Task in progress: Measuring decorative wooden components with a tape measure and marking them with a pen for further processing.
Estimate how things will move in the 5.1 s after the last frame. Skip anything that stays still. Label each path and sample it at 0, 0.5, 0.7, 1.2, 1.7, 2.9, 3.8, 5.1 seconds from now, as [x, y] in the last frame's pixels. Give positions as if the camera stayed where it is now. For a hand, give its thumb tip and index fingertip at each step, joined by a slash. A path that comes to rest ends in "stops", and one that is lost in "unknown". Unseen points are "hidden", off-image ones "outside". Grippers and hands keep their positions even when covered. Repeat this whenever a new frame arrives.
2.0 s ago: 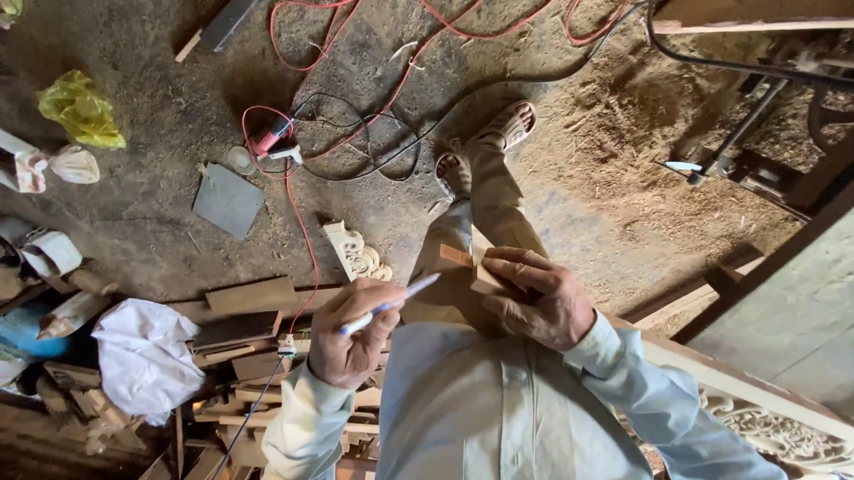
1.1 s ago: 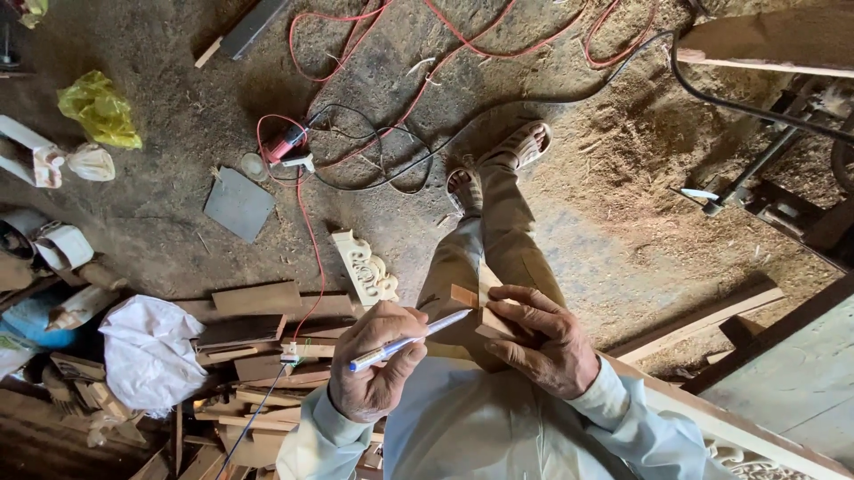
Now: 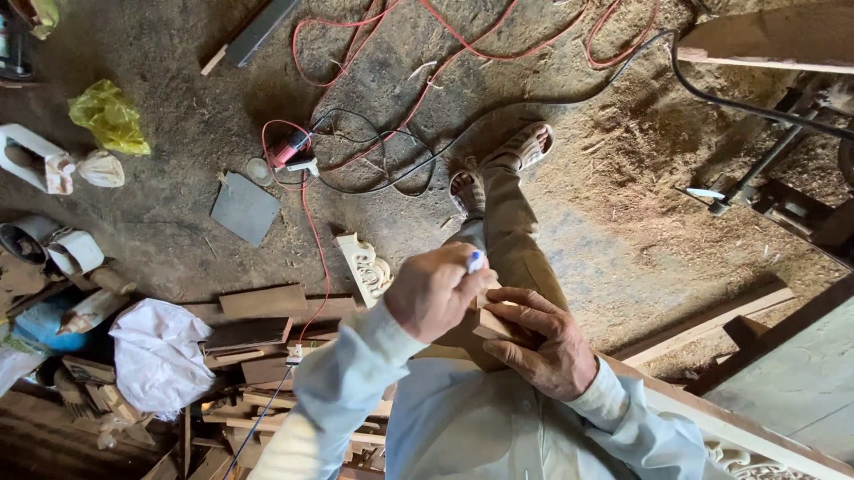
blue and white pen: [475, 263] [493, 274] [494, 271] [425, 304] [294, 398] [405, 413] [408, 405] [424, 353]
try square with wooden handle and metal blade: [494, 320] [496, 325] [495, 326] [497, 316] [544, 449] [471, 351] [472, 339] [469, 438]
left hand: [489, 274]/[479, 279] [504, 289]/[495, 288] [506, 284]/[498, 279] [443, 321]/[449, 329] [302, 398]/[325, 393] [415, 416]/[417, 418] [410, 400]/[405, 394] [425, 353]/[430, 341]
right hand: [489, 346]/[486, 309] [488, 347]/[486, 307] [488, 346]/[486, 306] [491, 348]/[494, 311] [532, 448]/[531, 441] [476, 353]/[488, 372] [484, 353]/[493, 368] [456, 432]/[478, 446]

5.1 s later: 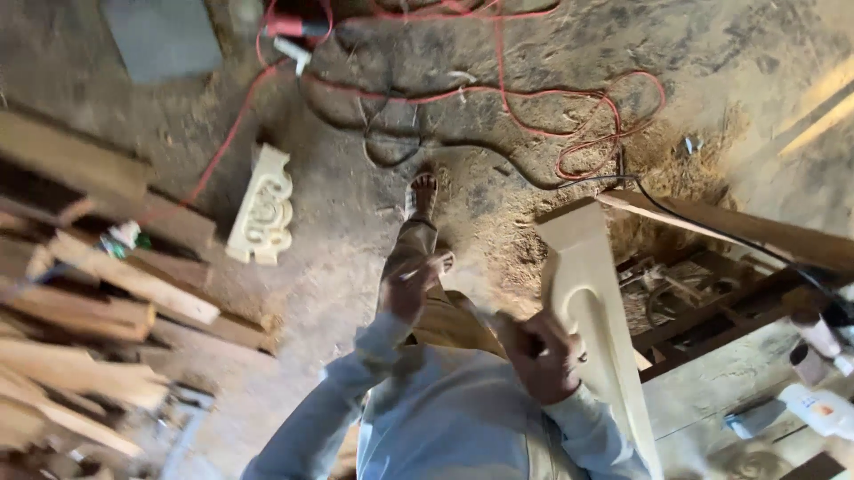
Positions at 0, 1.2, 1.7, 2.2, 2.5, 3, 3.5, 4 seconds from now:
blue and white pen: [424, 268] outside outside outside outside outside outside outside
try square with wooden handle and metal blade: [518, 333] outside outside outside stops
left hand: [434, 265]/[434, 260] outside outside outside outside outside stops
right hand: [503, 325]/[525, 343] outside outside outside outside outside outside outside

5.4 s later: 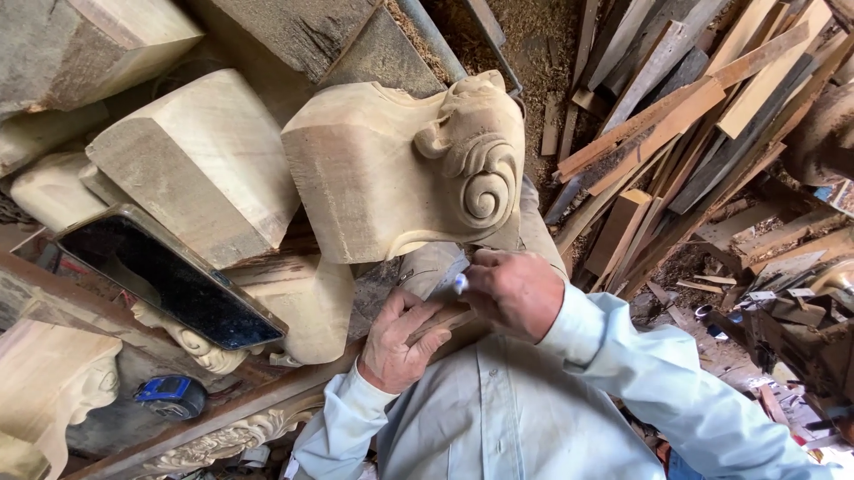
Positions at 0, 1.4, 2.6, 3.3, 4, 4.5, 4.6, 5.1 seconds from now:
blue and white pen: [458, 284] [504, 263] [608, 369] [567, 385] [529, 369] [525, 367] [526, 368] [532, 372]
try square with wooden handle and metal blade: [444, 304] [447, 303] [483, 377] [487, 360] [488, 355] stops
left hand: [443, 331]/[441, 305] [446, 326]/[442, 303] [470, 397]/[463, 384] [486, 372]/[472, 367] stops
right hand: [464, 292]/[468, 296] [486, 298]/[487, 297] [582, 344]/[566, 335] [545, 372]/[542, 361] [517, 360]/[516, 347] [513, 358]/[512, 348] [513, 358]/[512, 349] [519, 361]/[516, 353]

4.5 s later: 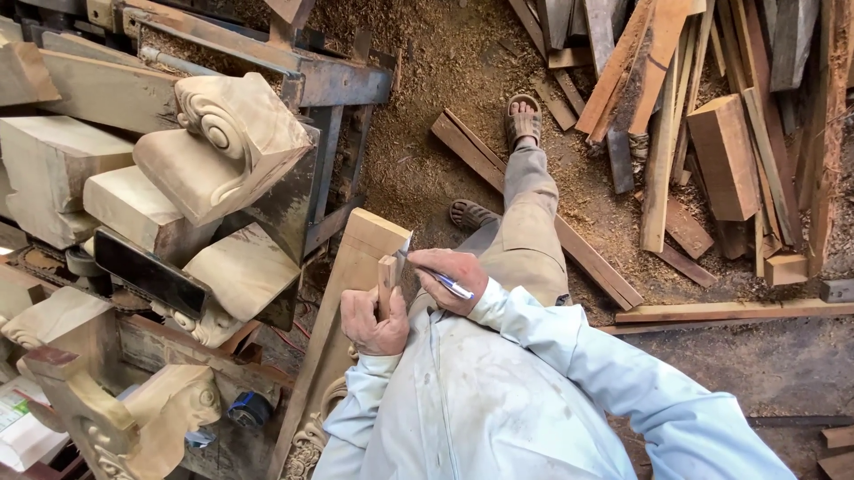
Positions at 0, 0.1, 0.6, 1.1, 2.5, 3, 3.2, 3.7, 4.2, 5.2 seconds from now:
blue and white pen: [440, 279] [441, 279] [444, 279] [445, 280] [397, 213] [410, 168] [395, 154] [397, 171] [379, 323] [421, 237]
try square with wooden handle and metal blade: [391, 275] [391, 275] [392, 274] [393, 274] [382, 249] [358, 173] [348, 156] [352, 181] [329, 344] [333, 338]
long carved wooden board: [299, 447] [299, 447] [299, 447] [299, 447] [264, 473] [289, 430] [293, 417] [293, 428] [233, 469] [268, 442]
left hand: [395, 287]/[383, 295] [395, 287]/[383, 295] [396, 288]/[383, 295] [397, 288]/[384, 296] [320, 420]/[317, 384] [334, 372]/[320, 366] [323, 344]/[316, 349] [320, 346]/[316, 356] [315, 359]/[307, 346] [354, 345]/[339, 349]
right hand: [419, 272]/[408, 260] [418, 271]/[408, 260] [417, 269]/[406, 261] [416, 272]/[404, 264] [379, 223]/[362, 210] [375, 160]/[365, 161] [369, 145]/[371, 150] [378, 171]/[380, 178] [364, 310]/[339, 294] [393, 250]/[398, 213]

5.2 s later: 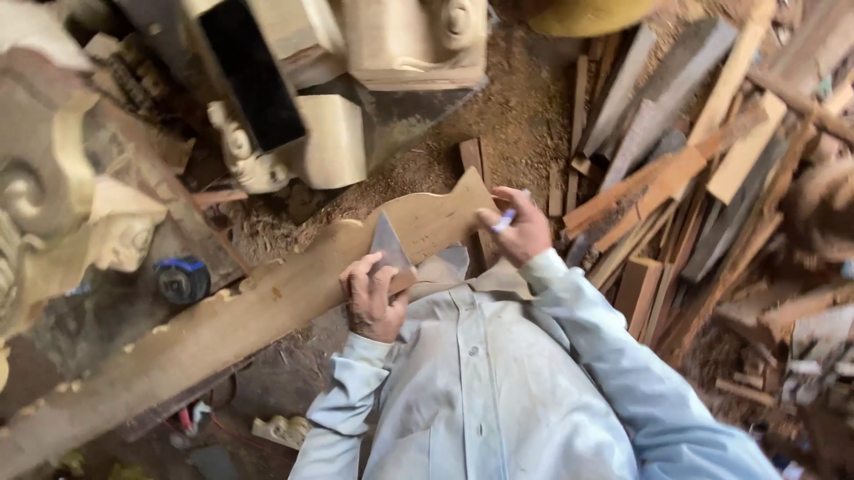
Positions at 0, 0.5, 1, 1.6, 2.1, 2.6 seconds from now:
blue and white pen: [504, 221] [524, 203] [534, 194] [522, 197] [383, 346] [155, 329]
try square with wooden handle and metal blade: [390, 259] [175, 320] [104, 331] [108, 311] stops
long carved wooden board: [233, 324] [219, 340] [184, 354] [211, 335] [202, 337] [202, 337]
left hand: [400, 276]/[392, 271] [202, 318]/[190, 330] [141, 294]/[113, 298] [262, 360]/[195, 312] [406, 356]/[405, 356] [169, 346]/[184, 345]
right hand: [476, 217]/[494, 192] [494, 208]/[503, 187] [507, 190]/[516, 176] [498, 189]/[505, 189] [401, 376]/[369, 338] [430, 333]/[420, 308]

